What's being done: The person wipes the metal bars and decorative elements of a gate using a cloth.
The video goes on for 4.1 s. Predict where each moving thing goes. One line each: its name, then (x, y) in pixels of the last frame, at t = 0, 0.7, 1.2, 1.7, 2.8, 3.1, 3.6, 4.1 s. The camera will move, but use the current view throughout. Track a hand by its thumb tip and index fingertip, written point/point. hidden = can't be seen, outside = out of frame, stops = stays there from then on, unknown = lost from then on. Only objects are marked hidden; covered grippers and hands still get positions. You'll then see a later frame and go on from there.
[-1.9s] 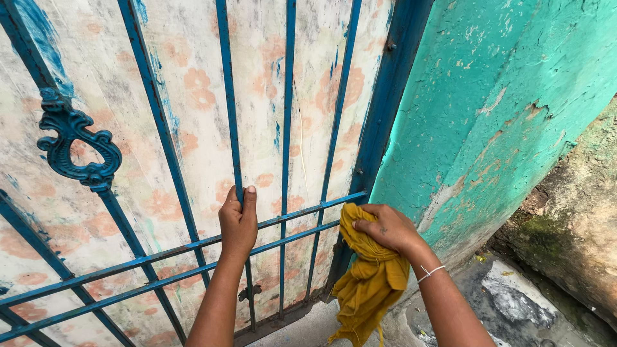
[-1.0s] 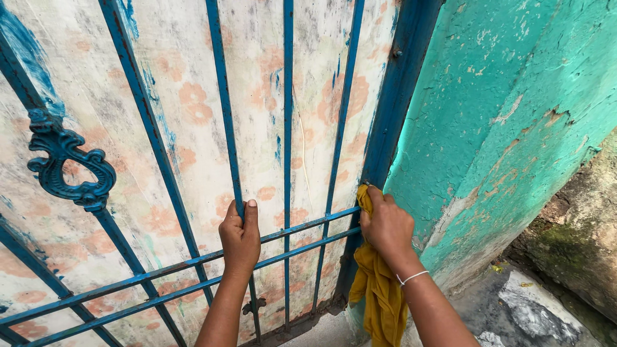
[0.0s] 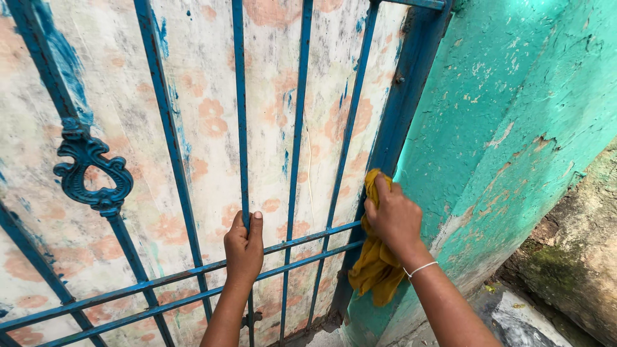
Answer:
mustard yellow cloth: (376, 253) (328, 149) (319, 235) (315, 168) (333, 297) (349, 266) (358, 285) (282, 321)
right hand: (367, 203)/(378, 175) (334, 77)/(367, 50) (319, 206)/(341, 181) (303, 78)/(333, 32) (328, 255)/(330, 226) (335, 245)/(348, 224) (361, 235)/(369, 219) (286, 277)/(291, 255)

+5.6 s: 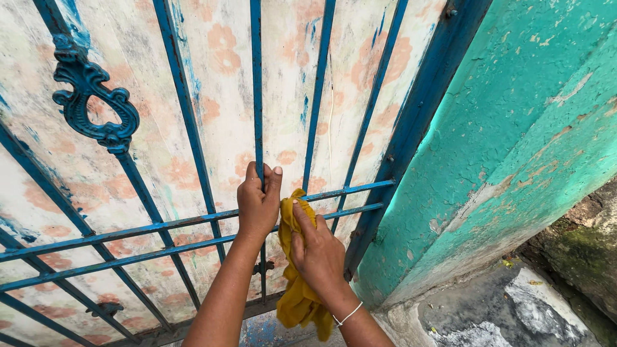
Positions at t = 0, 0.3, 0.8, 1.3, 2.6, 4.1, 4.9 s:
mustard yellow cloth: (299, 270) (335, 258) (323, 260) (359, 237) (353, 279) outside outside
left hand: (280, 166)/(274, 177) (265, 240)/(267, 217) (259, 255)/(244, 229) (256, 258)/(240, 230) (267, 279)/(245, 230) outside outside
right hand: (296, 237)/(296, 205) (353, 220)/(357, 195) (329, 236)/(340, 215) (360, 226)/(370, 207) (356, 222)/(367, 207) (263, 295)/(268, 267) unknown

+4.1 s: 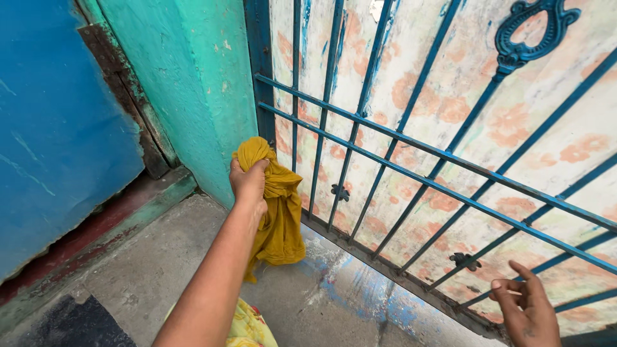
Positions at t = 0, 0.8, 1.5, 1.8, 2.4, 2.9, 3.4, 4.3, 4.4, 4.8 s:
mustard yellow cloth: (273, 200) (264, 117) (336, 175) (293, 157) (296, 168) (347, 178) (354, 190) (359, 193) (337, 185) (310, 170)
left hand: (265, 160)/(254, 151) (284, 94)/(254, 98) (335, 145)/(325, 143) (288, 115)/(279, 116) (280, 123)/(269, 125) (369, 166)/(360, 156) (397, 185)/(388, 166) (359, 165)/(356, 155) (330, 150)/(320, 136) (371, 173)/(364, 156)

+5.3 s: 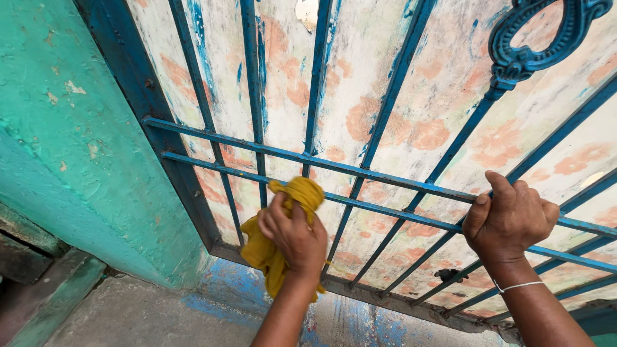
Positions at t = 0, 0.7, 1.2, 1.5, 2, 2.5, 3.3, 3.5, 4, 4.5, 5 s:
mustard yellow cloth: (281, 231) (308, 242) (362, 263) (302, 229) (355, 227) (187, 209) (359, 309) outside outside outside (553, 260)
left hand: (311, 213)/(300, 197) (361, 230)/(358, 210) (341, 220)/(345, 214) (309, 209)/(305, 197) (348, 226)/(352, 209) (203, 179)/(187, 171) (347, 295)/(345, 269) (350, 317)/(350, 287) (388, 302)/(367, 288) (508, 230)/(486, 187) (518, 205)/(470, 201)
right hand: (485, 193)/(489, 176) (481, 187)/(482, 173) (476, 193)/(478, 177) (477, 188)/(479, 173) (478, 193)/(482, 181) (483, 203)/(492, 191) (441, 233)/(468, 202) (386, 308)/(395, 273) (521, 309)/(488, 296) outside (515, 231)/(560, 232)

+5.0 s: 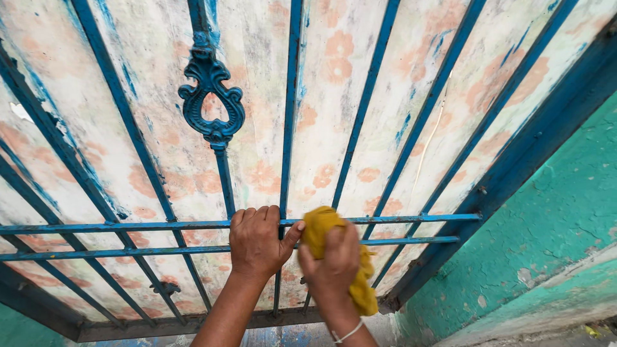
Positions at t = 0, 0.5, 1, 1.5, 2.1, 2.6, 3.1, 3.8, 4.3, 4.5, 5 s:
mustard yellow cloth: (339, 253) (441, 244) (302, 272) (434, 269) (414, 287) (414, 261) (434, 275) (434, 288) (369, 305) (424, 275) (367, 302)
left hand: (299, 219)/(276, 222) (301, 223)/(278, 223) (290, 215)/(278, 222) (290, 215)/(279, 219) (282, 215)/(274, 217) (294, 225)/(271, 215) (299, 223)/(275, 211) (290, 228)/(278, 214) (284, 226)/(273, 214) stops
right hand: (315, 236)/(338, 230) (450, 222)/(478, 223) (310, 241)/(333, 229) (465, 249)/(467, 242) (413, 257)/(416, 242) (408, 260)/(435, 250) (438, 254)/(471, 245) (439, 258)/(462, 249) (384, 269)/(404, 255) (430, 256)/(453, 250) (379, 273)/(396, 258)

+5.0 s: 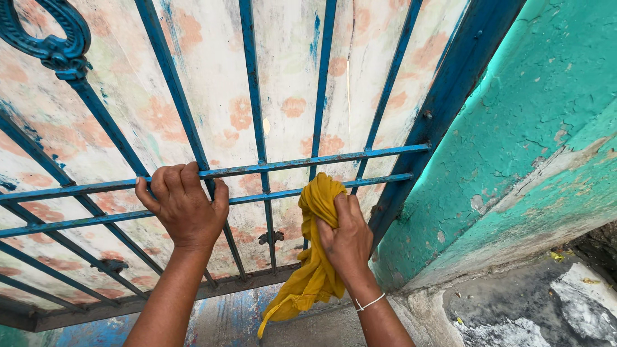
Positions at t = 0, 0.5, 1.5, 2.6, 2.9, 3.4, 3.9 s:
mustard yellow cloth: (314, 246) (347, 208) (387, 192) outside (395, 66) (384, 145) outside
left hand: (216, 180)/(195, 165) (234, 208)/(196, 162) (234, 209)/(197, 164) (225, 206)/(205, 170) (161, 161)/(130, 129) outside outside
right hand: (326, 216)/(342, 197) (343, 207)/(361, 195) (396, 157)/(424, 142) outside outside (378, 70)/(443, 55) outside

